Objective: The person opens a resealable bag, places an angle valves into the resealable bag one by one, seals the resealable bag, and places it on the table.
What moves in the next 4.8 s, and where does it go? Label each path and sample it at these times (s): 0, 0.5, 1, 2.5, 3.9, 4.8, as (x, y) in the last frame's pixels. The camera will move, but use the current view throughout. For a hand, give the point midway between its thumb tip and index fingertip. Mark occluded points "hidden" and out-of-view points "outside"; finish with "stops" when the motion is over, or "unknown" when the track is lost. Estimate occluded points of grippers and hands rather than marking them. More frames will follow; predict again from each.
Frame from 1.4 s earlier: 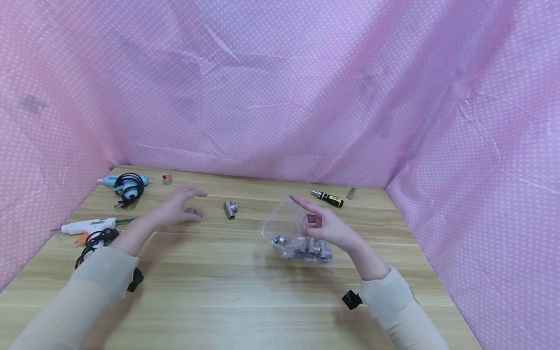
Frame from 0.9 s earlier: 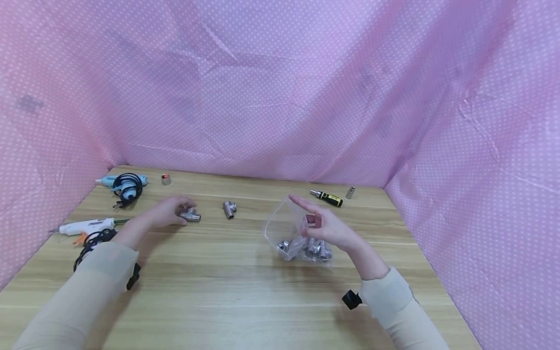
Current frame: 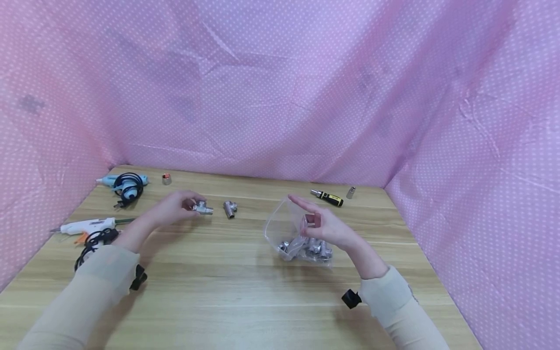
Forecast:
chrome angle valve: (202, 208) (220, 200) (252, 209) hidden hidden hidden
left hand: (197, 208) (215, 200) (247, 210) (257, 217) (230, 212) (233, 206)

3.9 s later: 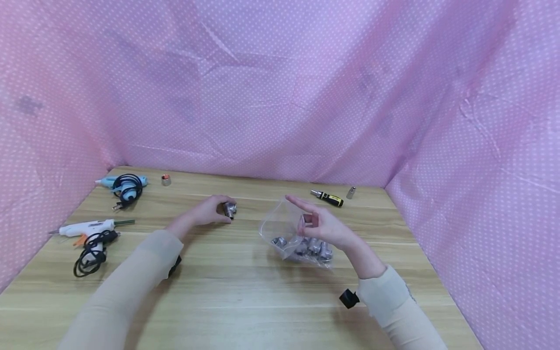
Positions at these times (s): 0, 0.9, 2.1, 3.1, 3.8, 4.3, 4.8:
chrome angle valve: (229, 209) (236, 204) (276, 228) hidden hidden hidden hidden
left hand: (230, 213) (233, 207) (274, 228) (271, 212) (279, 205) (278, 202) (269, 195)
right hand: (290, 216) (291, 216) (288, 216) (290, 217) (294, 222) (286, 263) (303, 258)

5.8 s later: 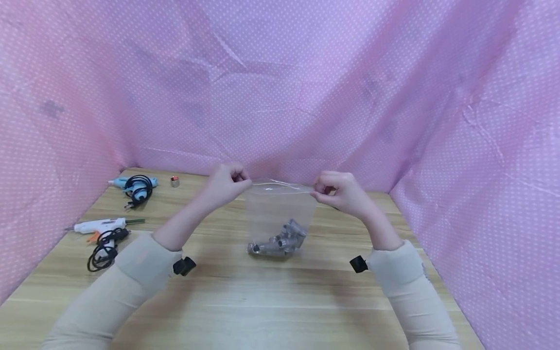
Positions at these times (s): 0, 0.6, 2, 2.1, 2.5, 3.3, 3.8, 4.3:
left hand: (245, 185) (254, 189) (264, 195) (264, 195) (262, 195) (268, 198) (259, 191) (251, 191)
right hand: (314, 196) (326, 199) (270, 197) (271, 197) (281, 200) (282, 201) (297, 198) (313, 199)

